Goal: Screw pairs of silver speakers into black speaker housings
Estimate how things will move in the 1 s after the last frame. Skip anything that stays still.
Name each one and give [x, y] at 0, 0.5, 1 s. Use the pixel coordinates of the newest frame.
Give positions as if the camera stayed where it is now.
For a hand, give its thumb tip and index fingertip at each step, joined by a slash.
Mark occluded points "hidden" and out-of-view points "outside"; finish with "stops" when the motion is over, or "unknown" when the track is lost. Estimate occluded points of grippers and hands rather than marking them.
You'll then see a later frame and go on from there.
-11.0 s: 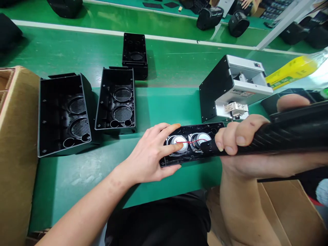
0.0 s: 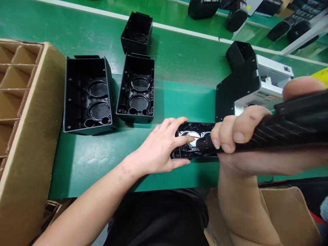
black electric screwdriver: [274, 128] [264, 125] hidden
black housing with two silver speakers: [199, 140] [196, 140] [189, 141]
left hand: [189, 164]/[195, 139] [190, 164]/[194, 141] [190, 164]/[190, 150]

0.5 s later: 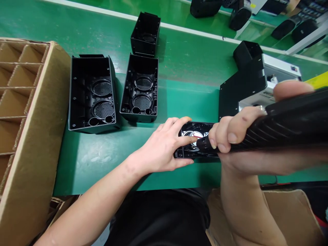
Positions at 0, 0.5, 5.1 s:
black housing with two silver speakers: [200, 140] [192, 141] [223, 48]
left hand: [193, 164]/[198, 140] [194, 164]/[193, 150] outside

